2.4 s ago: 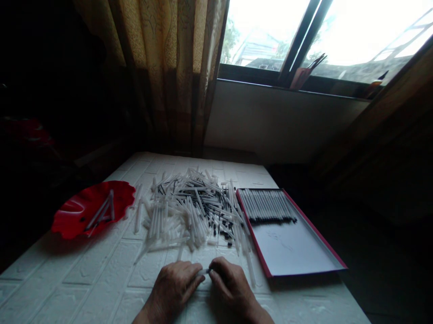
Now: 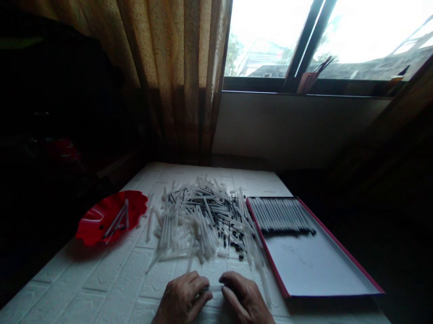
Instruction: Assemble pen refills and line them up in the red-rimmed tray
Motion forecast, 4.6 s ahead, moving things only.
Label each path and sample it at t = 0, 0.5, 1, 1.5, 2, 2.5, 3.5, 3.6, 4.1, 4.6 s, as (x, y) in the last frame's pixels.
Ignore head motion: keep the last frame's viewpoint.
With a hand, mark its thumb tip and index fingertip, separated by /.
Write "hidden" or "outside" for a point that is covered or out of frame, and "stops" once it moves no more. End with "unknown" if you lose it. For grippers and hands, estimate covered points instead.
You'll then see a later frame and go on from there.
translucent pen with black end plug: (212, 289) (211, 287) (216, 273) (216, 273) (216, 275) (216, 285) (213, 302) (212, 307) (210, 311) (209, 310)
clear pen cap: hidden hidden hidden hidden (184, 244) (189, 274) (197, 301) (196, 307) stops
left hand: (210, 294)/(209, 293) (202, 293)/(202, 292) (178, 243)/(180, 243) (179, 234)/(182, 236) (187, 246)/(190, 242) (192, 272)/(190, 268) (196, 308)/(202, 300) (193, 313)/(204, 304) (198, 313)/(205, 316) (198, 310)/(204, 313)
right hand: (225, 288)/(220, 289) (225, 288)/(220, 285) (230, 278)/(225, 275) (228, 279)/(221, 272) (230, 283)/(224, 281) (233, 294)/(222, 288) (230, 309)/(220, 301) (230, 311)/(220, 305) (230, 312)/(230, 319) (229, 310)/(231, 317)

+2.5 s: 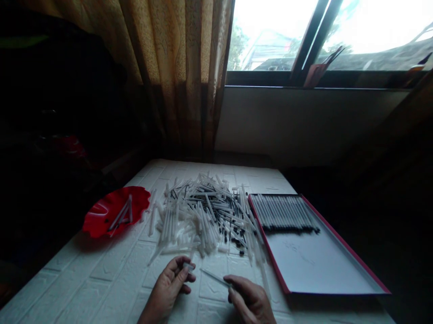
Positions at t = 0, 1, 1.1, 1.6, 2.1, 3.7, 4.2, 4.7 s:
translucent pen with black end plug: (216, 279) (213, 295) (212, 300) (211, 303) (209, 303) (283, 214) (275, 213) hidden
clear pen cap: (189, 267) (198, 293) (196, 299) (197, 301) (197, 301) hidden hidden hidden
left hand: (192, 266)/(191, 262) (196, 299)/(203, 292) (193, 304)/(204, 296) (198, 305)/(205, 307) (199, 301)/(205, 305) unknown
right hand: (232, 288)/(222, 282) (230, 302)/(220, 294) (230, 304)/(220, 298) (230, 306)/(230, 312) (229, 303)/(231, 310) (280, 210)/(279, 211) (273, 208)/(272, 209) (260, 208)/(257, 208)

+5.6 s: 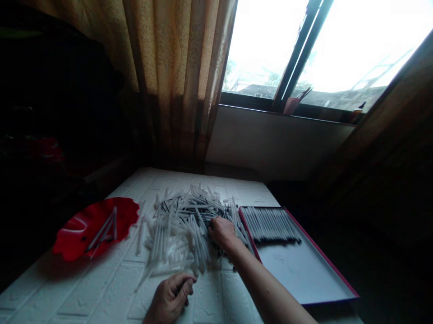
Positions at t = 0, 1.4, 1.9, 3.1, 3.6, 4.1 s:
translucent pen barrel: hidden hidden hidden (182, 275) (182, 279) (184, 289)
left hand: (191, 282)/(196, 284) (191, 288)/(193, 289) (169, 267)/(177, 261) (184, 268)/(178, 261) (181, 274)/(177, 265) (188, 290)/(182, 285)
right hand: (212, 227)/(211, 227) (240, 292)/(238, 271) (237, 294)/(238, 270) unknown

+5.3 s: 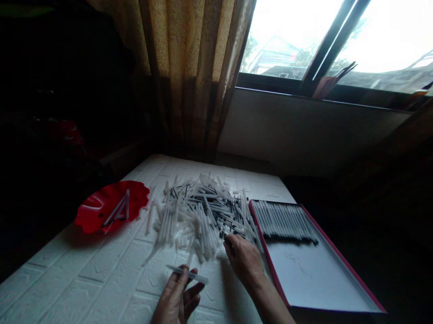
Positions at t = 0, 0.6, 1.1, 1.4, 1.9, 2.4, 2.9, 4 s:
small black end plug: (226, 238) (212, 286) (214, 285) (214, 286) (215, 287) (215, 287) (216, 290) (217, 291)
left hand: (191, 269)/(185, 266) (194, 271)/(187, 267) (196, 273)/(188, 269) (196, 273)/(189, 269) (198, 274)/(190, 271) stops
right hand: (228, 245)/(224, 245) (216, 288)/(210, 284) (215, 290)/(210, 286) (216, 287)/(212, 289) (219, 285)/(215, 301) (216, 289)/(212, 292) (218, 292)/(214, 298) (219, 295)/(216, 297)

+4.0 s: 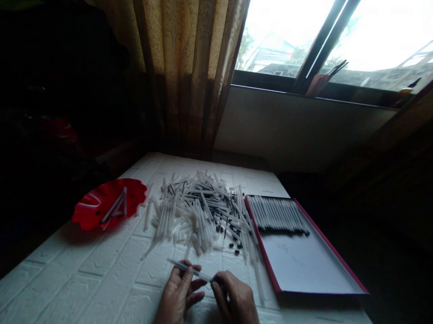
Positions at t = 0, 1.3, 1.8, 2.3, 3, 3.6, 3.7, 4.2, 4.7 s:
translucent pen barrel: (191, 270) (192, 271) (192, 271) (193, 271) (192, 271) (203, 279) (206, 279) (221, 262) (220, 265)
small black end plug: (214, 280) (215, 282) (214, 282) (214, 284) (214, 278) (218, 289) hidden hidden hidden
left hand: (195, 265)/(190, 263) (195, 265)/(192, 265) (195, 265)/(192, 264) (196, 267)/(193, 265) (193, 269)/(192, 265) (202, 274)/(202, 273) (205, 274)/(204, 272) (193, 239)/(198, 233) (188, 244)/(191, 240)
right hand: (215, 283)/(212, 286) (217, 285)/(214, 288) (216, 285)/(213, 286) (215, 281)/(217, 302) (215, 268)/(213, 285) (214, 294)/(207, 289) (212, 290)/(205, 285) (222, 270)/(216, 267) (221, 271)/(215, 268)

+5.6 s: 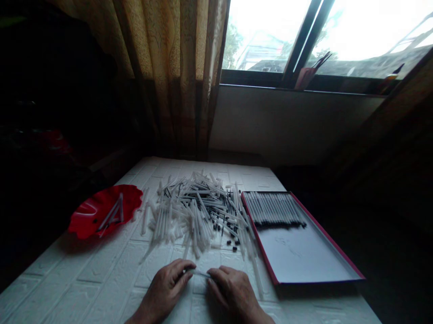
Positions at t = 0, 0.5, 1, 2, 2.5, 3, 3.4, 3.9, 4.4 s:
translucent pen barrel: (204, 274) (202, 283) (201, 284) (278, 211) (268, 207) (267, 208) hidden hidden hidden
clear pen cap: (189, 271) (193, 281) (194, 281) hidden hidden hidden hidden hidden hidden
left hand: (192, 274)/(197, 270) (193, 286)/(200, 286) (193, 284)/(196, 289) (190, 263)/(193, 257) unknown
right hand: (212, 279)/(208, 280) (213, 283)/(214, 293) (213, 289)/(213, 292) (275, 208)/(272, 208) (266, 203)/(265, 203) (262, 205)/(264, 203) (263, 203)/(259, 202) (235, 230)/(234, 231) (236, 240)/(234, 243)

